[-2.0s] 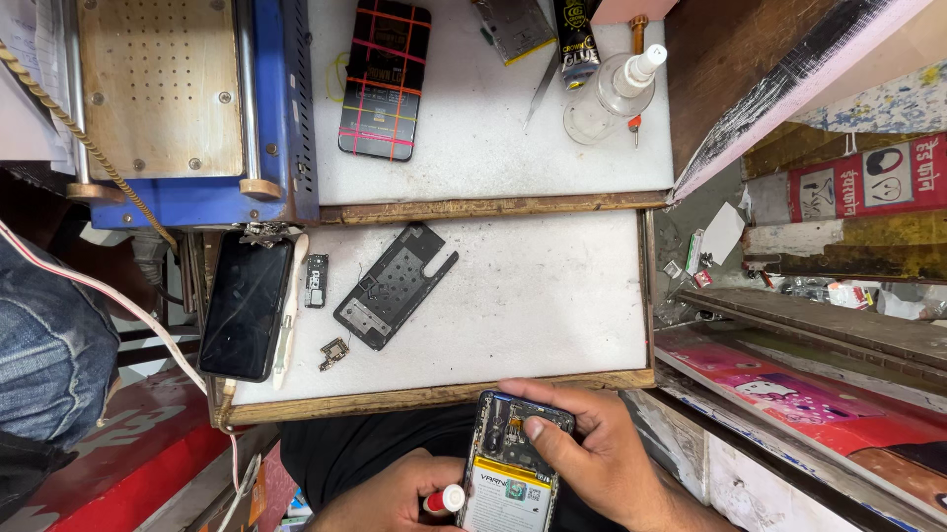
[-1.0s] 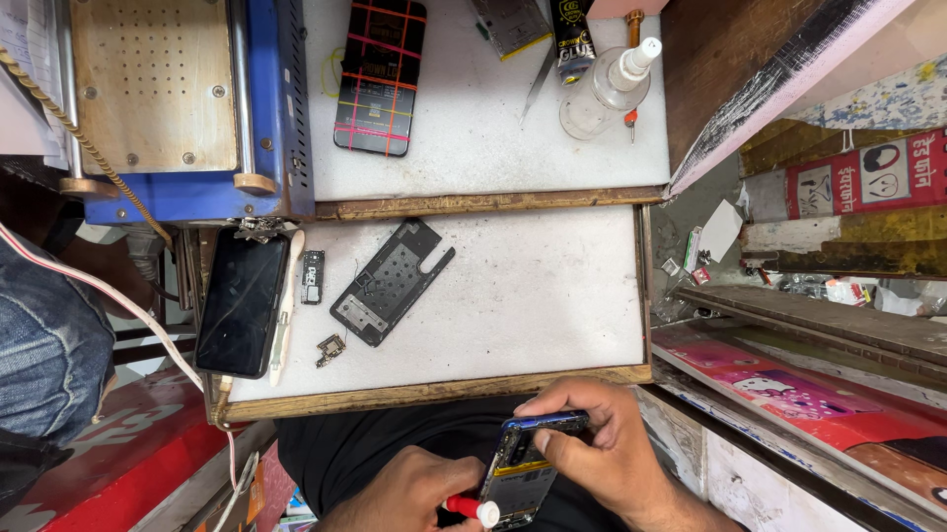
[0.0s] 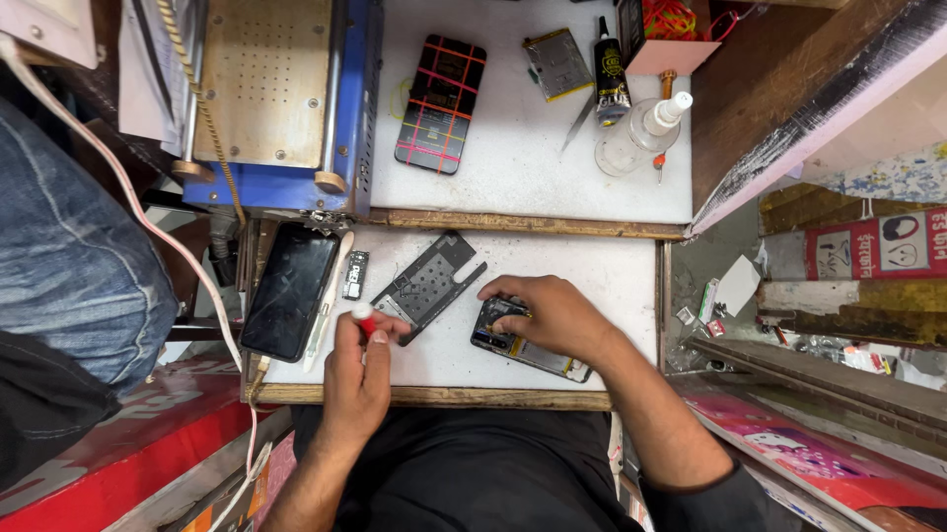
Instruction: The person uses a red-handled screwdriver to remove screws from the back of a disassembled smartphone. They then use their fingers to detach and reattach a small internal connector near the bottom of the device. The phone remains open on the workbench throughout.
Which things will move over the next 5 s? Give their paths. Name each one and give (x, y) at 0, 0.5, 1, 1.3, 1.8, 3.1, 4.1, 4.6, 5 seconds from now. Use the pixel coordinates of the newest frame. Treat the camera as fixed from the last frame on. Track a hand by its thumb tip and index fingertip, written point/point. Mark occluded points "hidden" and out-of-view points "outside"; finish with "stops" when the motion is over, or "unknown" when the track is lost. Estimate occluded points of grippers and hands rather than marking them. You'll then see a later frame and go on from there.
red-handled screwdriver: (370, 327) (376, 280) (409, 244) (407, 251) (427, 317) (434, 321) (441, 336) (448, 338) (455, 344)
left hand: (379, 331)/(384, 323) (392, 284)/(335, 246) (426, 251)/(387, 210) (424, 258)/(380, 217) (456, 322)/(405, 281) (463, 323)/(413, 286) (461, 337)/(424, 314) (469, 339)/(435, 317) (475, 345)/(447, 333)
right hand: (496, 329)/(483, 296) (501, 357)/(497, 323) (494, 357)/(501, 310) (499, 354)/(504, 308) (501, 356)/(494, 340) (502, 353)/(497, 343) (497, 357)/(496, 327) stops

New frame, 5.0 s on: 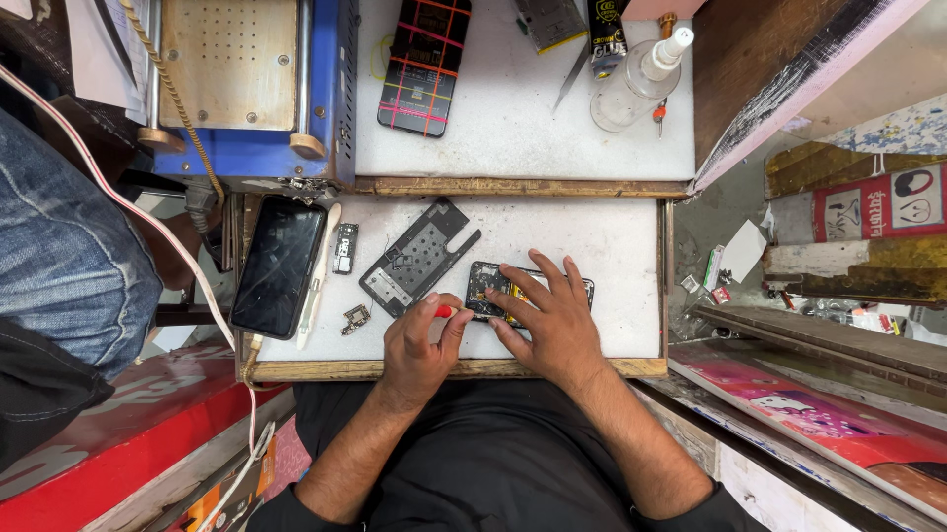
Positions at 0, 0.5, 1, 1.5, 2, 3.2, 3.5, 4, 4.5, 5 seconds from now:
red-handled screwdriver: (447, 312) (439, 310) (442, 309) (445, 310) (435, 308) (439, 276) (461, 264) (467, 262) (474, 261) (480, 260)
left hand: (469, 313)/(437, 300) (461, 315)/(410, 289) (465, 315)/(412, 284) (469, 315)/(418, 285) (457, 311)/(405, 281) (465, 277)/(420, 260) (480, 269)/(449, 248) (490, 275)/(487, 257) (486, 263)/(501, 238) (482, 263)/(501, 232)
right hand: (493, 325)/(491, 297) (490, 334)/(488, 305) (489, 329)/(488, 315) (488, 328)/(492, 322) (493, 321)/(496, 316) (478, 322)/(482, 279) (478, 318)/(485, 277) (481, 318)/(486, 281) (473, 327)/(483, 281) (470, 325)/(482, 279)

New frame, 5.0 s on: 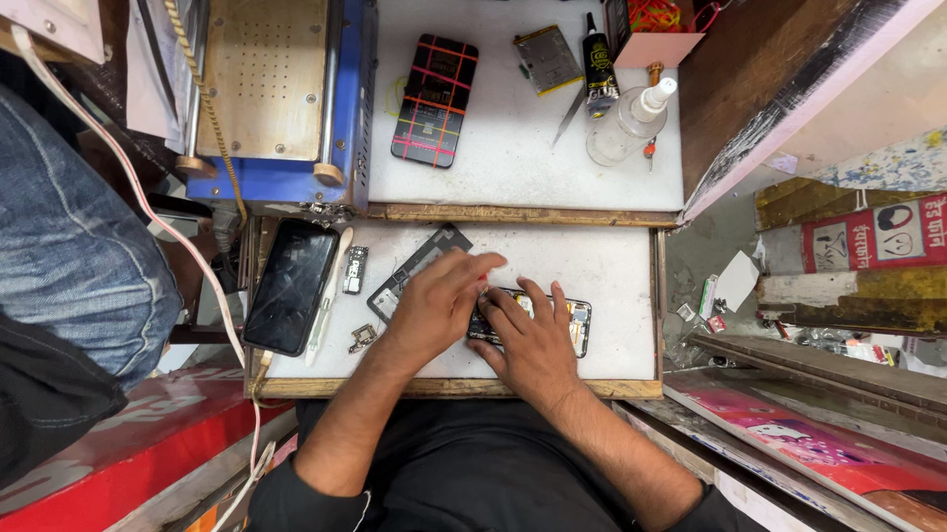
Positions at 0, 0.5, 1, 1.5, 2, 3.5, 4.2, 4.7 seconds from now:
red-handled screwdriver: (482, 281) (484, 280) (450, 290) (419, 300) (390, 308) (414, 261) (444, 279) (425, 312)
left hand: (484, 284)/(503, 255) (478, 283)/(505, 258) (487, 288)/(500, 262) (493, 297)/(506, 269) (405, 316)/(393, 287) (431, 268)/(380, 227) (459, 290)/(419, 244) (435, 325)/(395, 278)
right hand: (472, 344)/(483, 299) (475, 343)/(483, 299) (477, 342)/(486, 301) (483, 339)/(493, 297) (510, 338)/(524, 275) (570, 317)/(576, 283) (542, 324)/(541, 298) (542, 324)/(539, 300)

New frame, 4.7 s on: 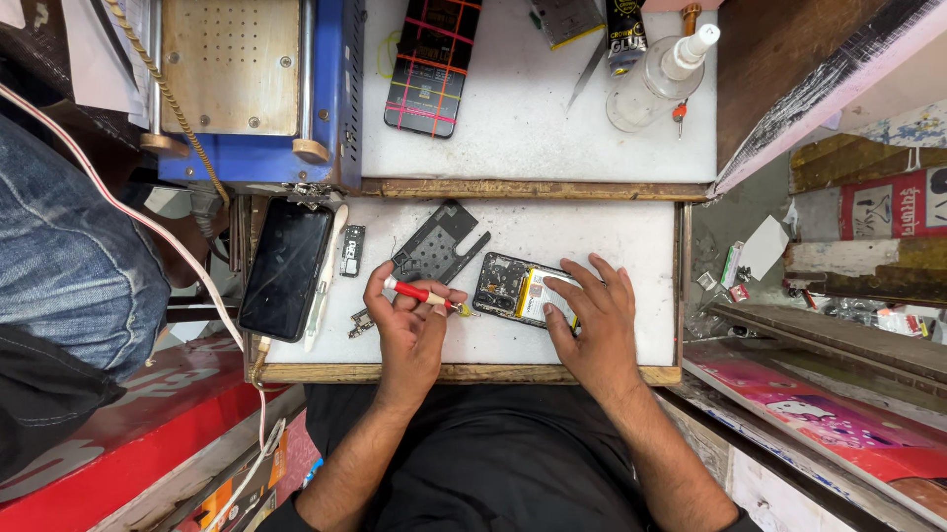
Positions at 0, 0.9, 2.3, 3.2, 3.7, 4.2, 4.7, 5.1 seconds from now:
left hand: (439, 311)/(396, 262) (443, 304)/(399, 261) (455, 313)/(417, 285) (479, 319)/(492, 302) (478, 325)/(506, 308) (487, 321)/(508, 299) (488, 322)/(504, 300) (485, 325)/(509, 307)
right hand: (551, 309)/(550, 284) (551, 310)/(550, 285) (501, 337)/(500, 300) (503, 339)/(501, 309) stops

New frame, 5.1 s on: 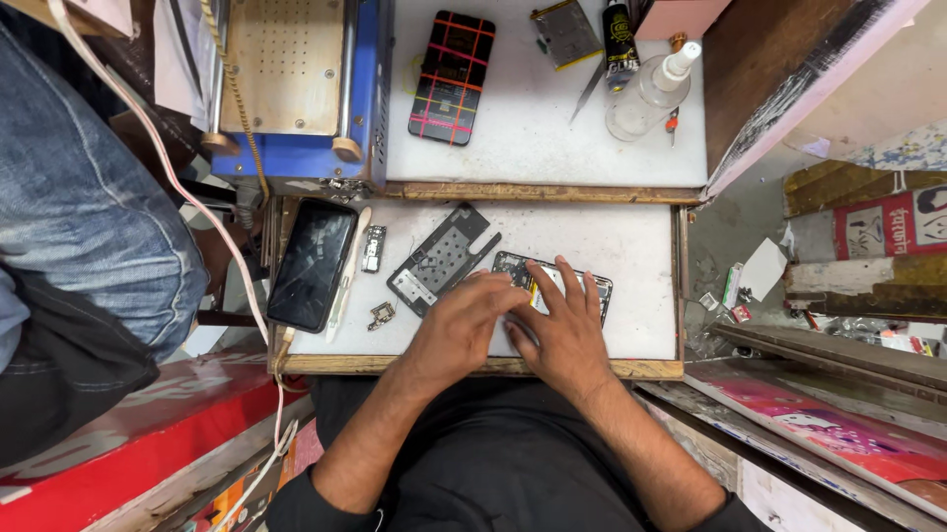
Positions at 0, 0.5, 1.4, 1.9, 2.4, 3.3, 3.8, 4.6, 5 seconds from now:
red-handled screwdriver: hidden hidden (377, 284) (450, 289) (458, 288) (514, 305) hidden hidden hidden
left hand: (500, 308)/(524, 288) (488, 301)/(487, 279) (394, 285)/(350, 265) (468, 302)/(423, 261) (473, 298)/(433, 258) (511, 322)/(543, 305) (507, 310)/(531, 287) stops
right hand: (514, 329)/(513, 303) (516, 326)/(509, 296) (526, 315)/(519, 291) (526, 318)/(522, 297) (528, 321)/(524, 302) (538, 324)/(529, 302) (543, 327)/(527, 318) stops

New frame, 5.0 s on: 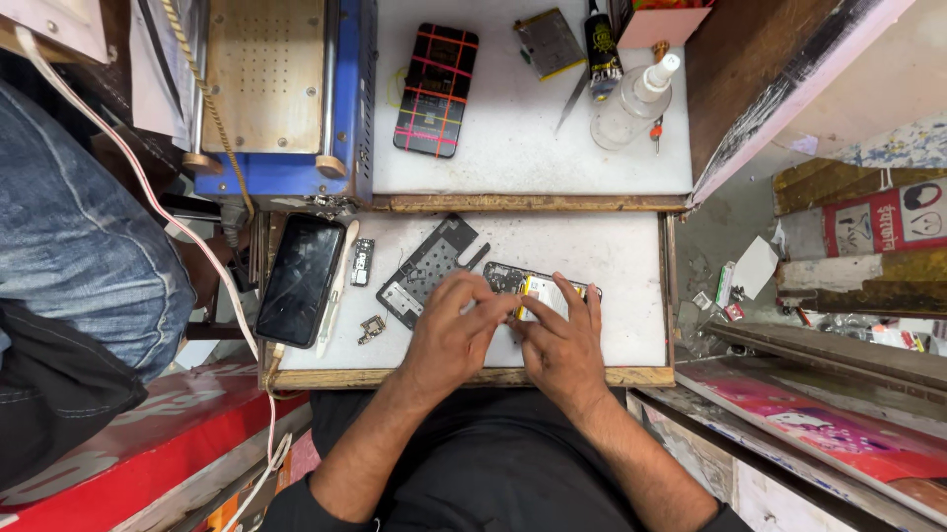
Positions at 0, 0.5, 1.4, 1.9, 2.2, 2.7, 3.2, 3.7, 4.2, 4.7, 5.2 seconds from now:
red-handled screwdriver: hidden hidden (494, 308) (472, 286) (479, 282) (443, 284) (408, 286) (375, 288) (368, 279) stops
left hand: (497, 321)/(524, 300) (494, 323)/(518, 303) (489, 326)/(515, 305) (486, 295)/(459, 266) (494, 290)/(470, 264) (506, 286)/(499, 259) (507, 295)/(511, 268) (397, 289)/(341, 260) (384, 284)/(334, 258) stops
right hand: (532, 336)/(516, 325) (531, 336)/(517, 318) (527, 332)/(517, 311) (531, 328)/(513, 306) (531, 327)/(515, 307) (525, 327)/(514, 301) (524, 328)/(519, 301) (514, 330)/(505, 299) (512, 328)/(504, 298) (516, 326)/(508, 297) (519, 326)/(513, 299)

